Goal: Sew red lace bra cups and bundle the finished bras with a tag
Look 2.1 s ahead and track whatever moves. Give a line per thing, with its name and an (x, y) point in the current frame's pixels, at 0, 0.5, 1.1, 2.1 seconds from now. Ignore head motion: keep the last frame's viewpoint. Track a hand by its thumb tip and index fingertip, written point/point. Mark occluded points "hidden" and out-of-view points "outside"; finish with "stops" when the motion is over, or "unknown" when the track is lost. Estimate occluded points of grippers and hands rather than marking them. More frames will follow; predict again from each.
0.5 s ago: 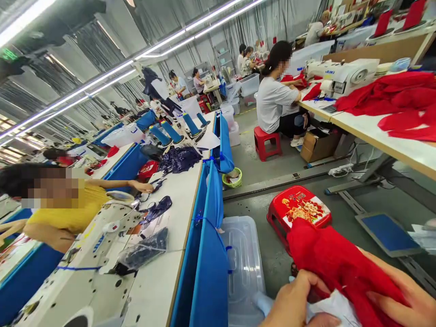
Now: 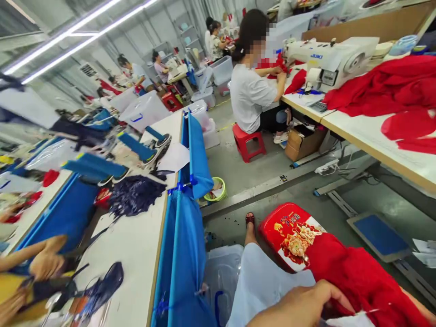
red lace bra bundle with white tag: (361, 286) (250, 177) (233, 159) (214, 109)
left hand: outside/(350, 310) (239, 180)/(245, 185) (221, 152)/(222, 158) (207, 107)/(206, 115)

